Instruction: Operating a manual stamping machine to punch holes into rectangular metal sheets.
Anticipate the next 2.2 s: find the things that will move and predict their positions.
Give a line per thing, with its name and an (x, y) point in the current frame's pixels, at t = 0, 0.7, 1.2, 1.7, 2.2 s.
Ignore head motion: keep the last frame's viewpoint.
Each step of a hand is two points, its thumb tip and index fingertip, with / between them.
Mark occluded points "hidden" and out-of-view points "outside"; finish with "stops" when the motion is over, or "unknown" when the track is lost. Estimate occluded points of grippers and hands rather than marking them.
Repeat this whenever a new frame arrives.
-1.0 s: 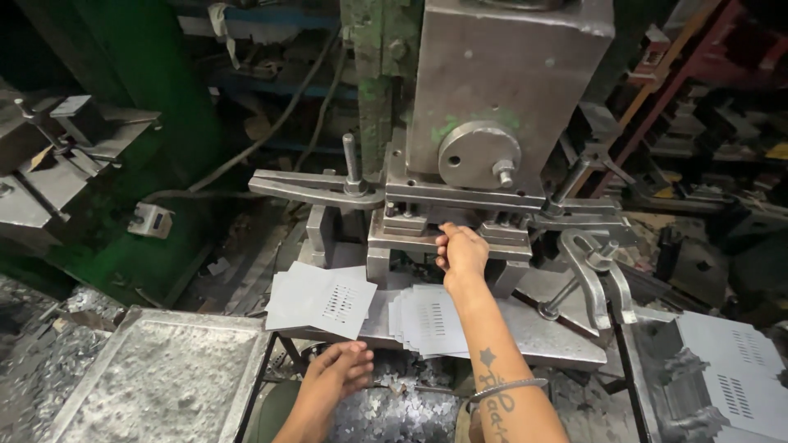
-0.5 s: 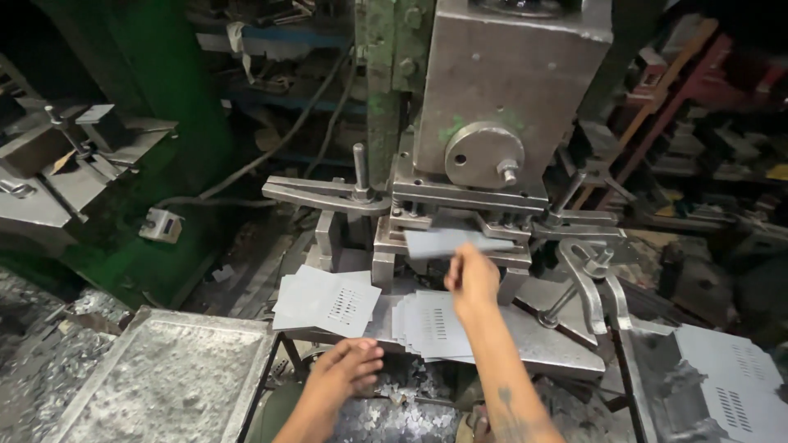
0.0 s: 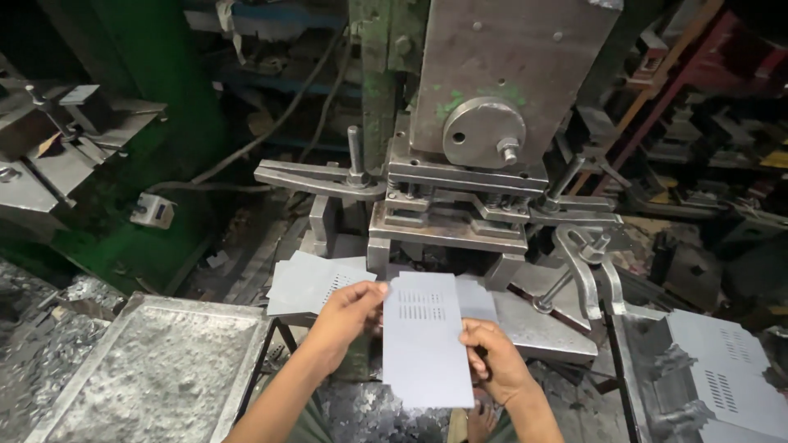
gray slotted metal sheet: (426, 338) (437, 224) (447, 212) stops
gray slotted metal sheet: (313, 287) (313, 287) (313, 287) (324, 290) (295, 296)
left hand: (385, 288)/(390, 303) (395, 263)/(402, 267) (371, 296)/(380, 295) (281, 286)/(245, 283) (244, 327)/(247, 325)
right hand: (467, 334)/(463, 341) (439, 240)/(433, 241) (451, 219)/(445, 219) stops

